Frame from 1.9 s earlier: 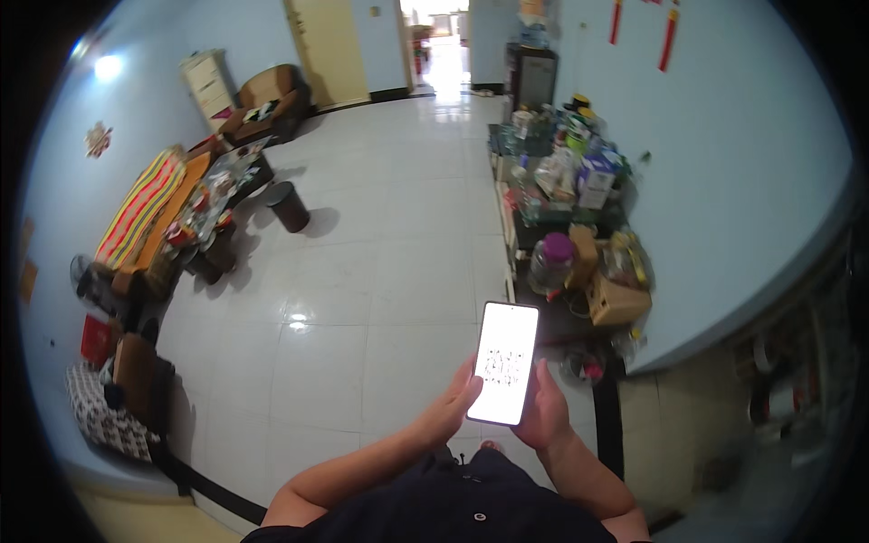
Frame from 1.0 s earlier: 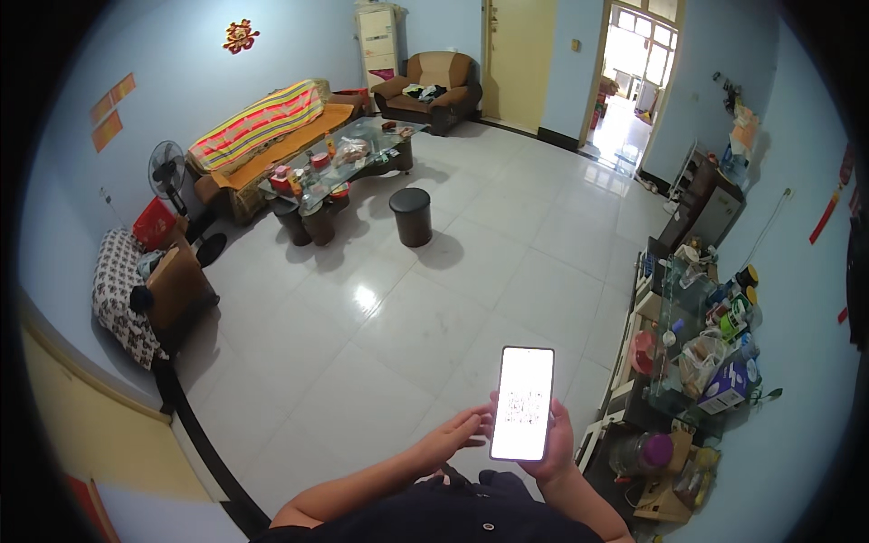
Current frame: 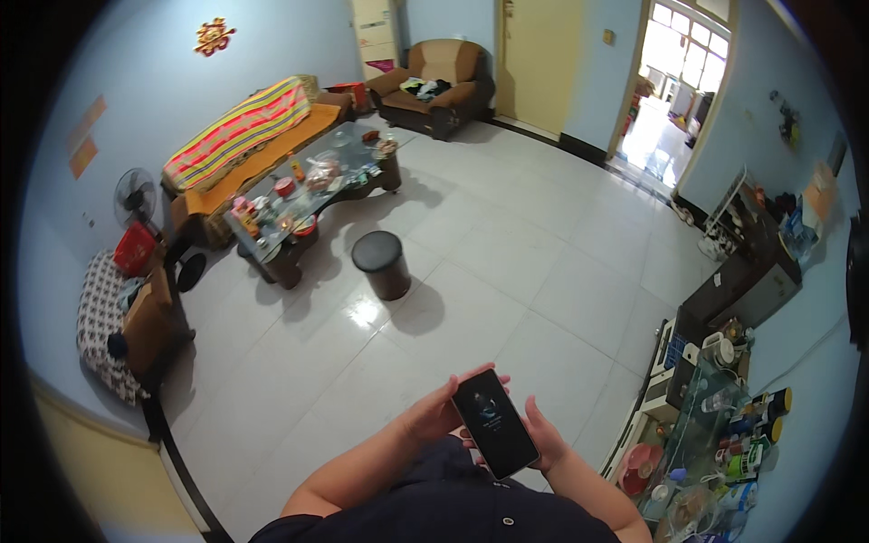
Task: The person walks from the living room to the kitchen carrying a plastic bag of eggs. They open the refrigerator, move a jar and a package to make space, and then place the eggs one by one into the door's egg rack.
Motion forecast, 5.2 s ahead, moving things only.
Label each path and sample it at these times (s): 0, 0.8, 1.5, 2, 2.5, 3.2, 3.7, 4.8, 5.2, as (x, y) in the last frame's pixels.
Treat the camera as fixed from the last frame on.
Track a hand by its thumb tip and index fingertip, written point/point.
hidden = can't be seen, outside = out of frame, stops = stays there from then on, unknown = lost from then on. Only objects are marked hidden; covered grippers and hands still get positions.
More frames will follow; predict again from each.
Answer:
black smartphone: (494, 424) (560, 190) (433, 152) (397, 140) (392, 118) (343, 114) (352, 150) stops
beige and orange cloth: (386, 145) (386, 145) (386, 145) (386, 145) (386, 145) (386, 145) (387, 144) (389, 133) (373, 123)
left hand: (452, 375)/(496, 367) (545, 161)/(545, 164) (424, 131)/(410, 129) (391, 117)/(380, 118) (383, 107)/(371, 114) (338, 112)/(330, 117) (346, 151)/(337, 158) (359, 159)/(352, 163) (369, 129)/(372, 127)
right hand: (536, 390)/(476, 408) (581, 191)/(557, 204) (445, 157)/(441, 174) (416, 152)/(417, 166) (404, 117)/(401, 127) (369, 123)/(370, 132) (389, 143)/(391, 143) (387, 128)/(389, 129) (370, 117)/(367, 114)

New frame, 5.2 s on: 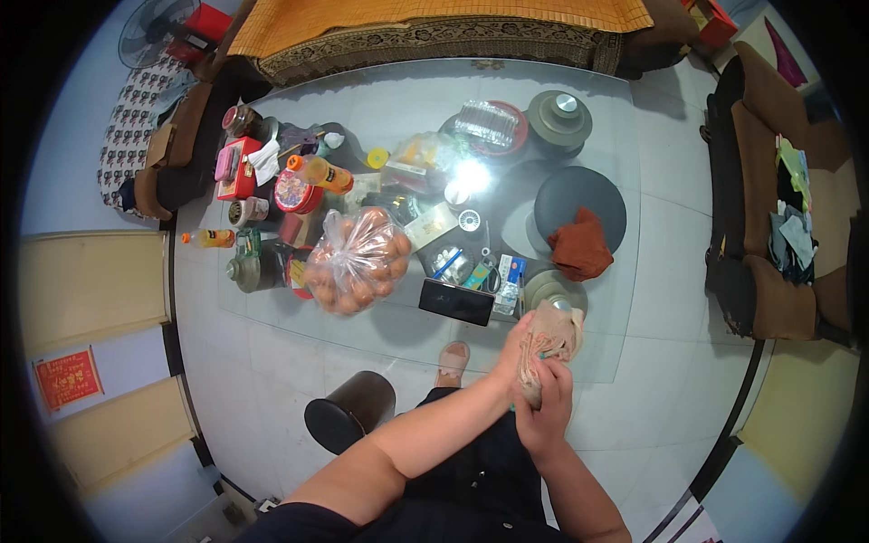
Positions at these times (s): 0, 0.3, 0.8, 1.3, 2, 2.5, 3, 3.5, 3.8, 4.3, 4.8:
beige and orange cloth: (550, 342) (563, 361) (566, 347) (551, 349) (537, 360) (500, 348) (375, 342) (410, 302) (419, 309) (468, 369) (483, 382)
clear plastic bag of eggs: (357, 261) (357, 261) (357, 261) (357, 261) (357, 261) (357, 261) (357, 261) (362, 259) (370, 263) (367, 269) (356, 288)
left hand: (537, 316)/(558, 311) (546, 332)/(566, 335) (537, 306)/(545, 303) (546, 318)/(565, 328) (517, 327)/(531, 322) (477, 319)/(499, 313) (382, 287)/(389, 304) (350, 271)/(347, 264) (367, 267)/(355, 255) (355, 267)/(350, 250) (330, 289)/(332, 286)
right hand: (519, 384)/(540, 358) (588, 322)/(570, 314) (587, 337)/(597, 318) (536, 354)/(547, 341) (543, 384)/(552, 345) (506, 321)/(507, 309) (341, 357)/(353, 347) (416, 283)/(423, 273) (445, 294)/(442, 281) (508, 373)/(501, 345) (497, 375)/(508, 356)

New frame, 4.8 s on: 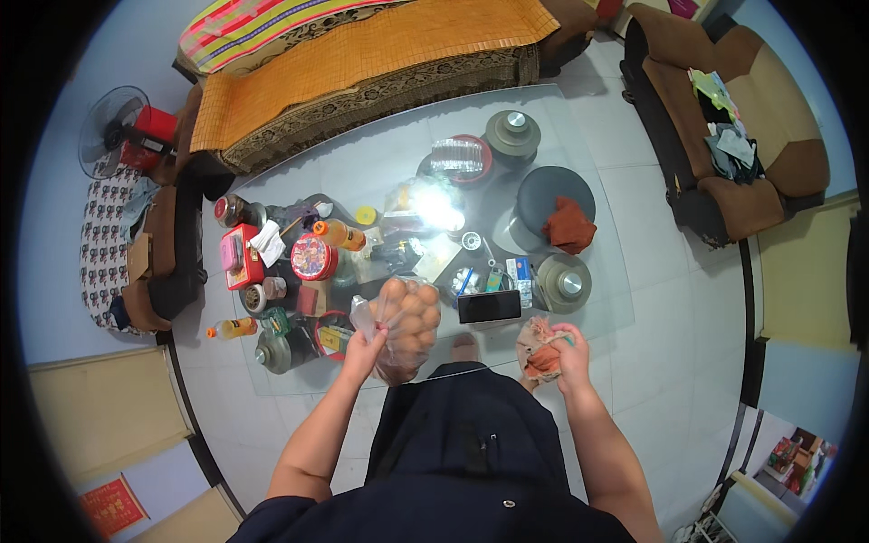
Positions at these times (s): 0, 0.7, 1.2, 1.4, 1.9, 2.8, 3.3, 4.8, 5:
black smartphone: (489, 307) (489, 307) (497, 276) (506, 254) (537, 229) (523, 250) (504, 279) hidden hidden
beige and orange cloth: (542, 353) (534, 313) (531, 315) (539, 303) (566, 276) (542, 267) (476, 404) (770, 502) (776, 496)
clear plastic bag of eggs: (401, 326) (383, 382) (375, 415) (367, 421) (359, 420) (356, 396) (457, 316) (777, 469) (775, 484)
left hand: (384, 330)/(383, 329) (372, 406)/(375, 404) (371, 436)/(375, 435) (366, 443)/(368, 440) (357, 444)/(359, 440) (357, 414)/(362, 411) (449, 337)/(487, 340) (783, 483)/(773, 488) (782, 487)/(774, 495)
right hand: (551, 341)/(552, 324) (501, 327)/(497, 292) (503, 296)/(518, 267) (509, 275)/(532, 249) (537, 249)/(560, 232) (544, 239)/(537, 248) (458, 424)/(460, 399) (775, 515)/(776, 509) (784, 500)/(786, 496)

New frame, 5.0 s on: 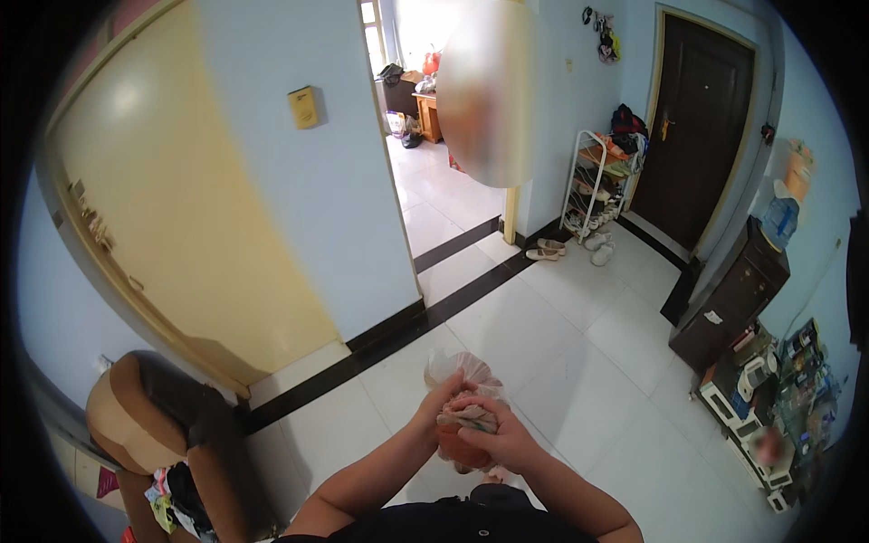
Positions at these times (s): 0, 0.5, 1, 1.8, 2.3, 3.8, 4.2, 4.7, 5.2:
beige and orange cloth: (468, 430) (497, 195) (482, 131) (440, 94) (444, 84) (460, 70) stops
clear plastic bag of eggs: (459, 387) (487, 260) (466, 171) (434, 120) (447, 105) (459, 88) stops
grey refrigerator door: hidden (498, 85) (498, 85) (498, 85) (498, 85) (528, 84) (533, 84) (528, 80) (501, 70)
left hand: (455, 372)/(479, 382) (494, 231)/(505, 233) (472, 153)/(478, 162) (436, 114)/(442, 116) (441, 96)/(447, 98) (464, 83)/(466, 87) stops
right hand: (462, 426)/(456, 404) (505, 208)/(503, 207) (503, 145)/(500, 147) (442, 103)/(441, 106) (444, 92)/(446, 92) (491, 94)/(493, 93) (498, 97)/(503, 96) (498, 97)/(501, 97) (472, 99)/(478, 95)

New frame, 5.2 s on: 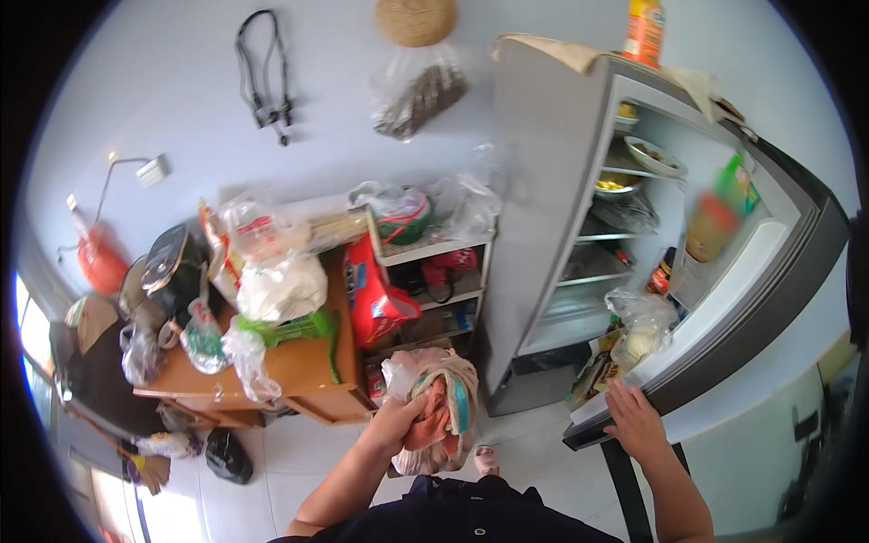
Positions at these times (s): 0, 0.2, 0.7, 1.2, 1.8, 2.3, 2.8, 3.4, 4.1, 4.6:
beige and orange cloth: (441, 403) (477, 404) (560, 411) (600, 407) (573, 407) (402, 385) (298, 361) (304, 357) stops
clear plastic bag of eggs: (424, 434) (449, 439) (528, 443) (565, 432) (523, 438) (388, 447) (300, 468) (395, 424) (622, 391) (643, 348)
grey refrigerator door: (733, 285) (746, 308) (765, 327) (735, 292) (735, 292) (735, 292) (735, 292) (735, 292) (793, 315) (771, 308)
left hand: (426, 392)/(435, 383) (462, 398)/(467, 387) (545, 404)/(544, 390) (581, 408)/(579, 389) (529, 414)/(530, 415) (374, 432)/(386, 434) (297, 469)/(306, 470) (383, 433)/(390, 437) (615, 376)/(615, 381) (644, 334)/(643, 341)
right hand: (610, 426)/(609, 397) (639, 435)/(641, 412) (691, 447)/(693, 428) (596, 446)/(633, 392) (566, 402)/(565, 382) (408, 380)/(404, 362) (311, 348)/(316, 348) (474, 384)/(464, 381) (753, 367)/(768, 345) (779, 349)/(802, 333)

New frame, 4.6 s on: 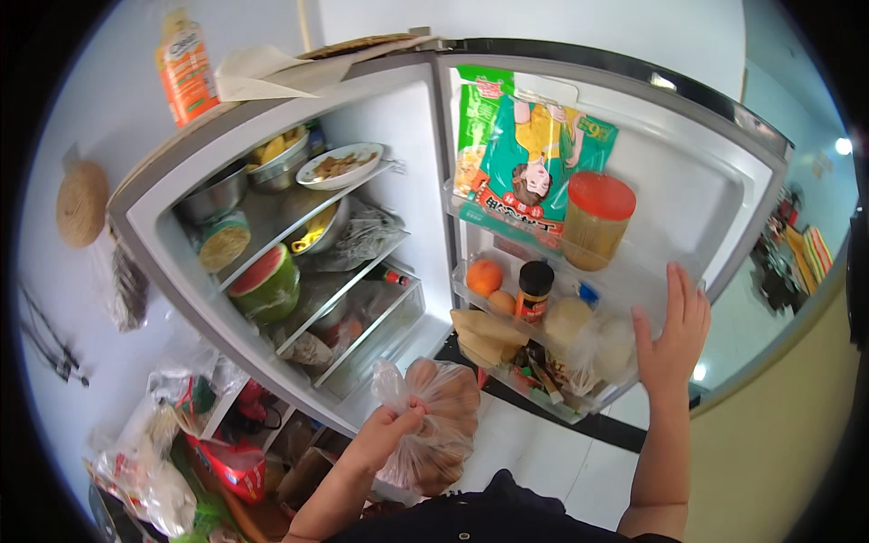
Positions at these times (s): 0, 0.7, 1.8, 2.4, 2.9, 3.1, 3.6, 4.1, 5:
clear plastic bag of eggs: (428, 424) (419, 404) (429, 405) (447, 395) (453, 395) (449, 394) (404, 406) (372, 383) (375, 386)
jar with red lid: (596, 221) (603, 213) (668, 235) stops
clear bag of pale buns: (587, 337) (587, 337) (587, 337) (592, 315) (614, 303) (621, 347) (448, 340) (386, 306) (385, 289)
left hand: (418, 410)/(426, 412) (413, 391)/(419, 394) (431, 394)/(439, 395) (444, 380)/(448, 383) (449, 380)/(453, 382) (441, 381)/(447, 383) (406, 401)/(410, 406) (372, 388)/(375, 395) (376, 390)/(379, 396)
right hand: (642, 310)/(673, 268) (593, 212)/(631, 180) (663, 231)/(695, 201) (613, 335)/(616, 308) (647, 333)/(654, 306) (648, 360)/(655, 347) (488, 341)/(485, 336) (398, 296)/(400, 297) (394, 301)/(381, 281)

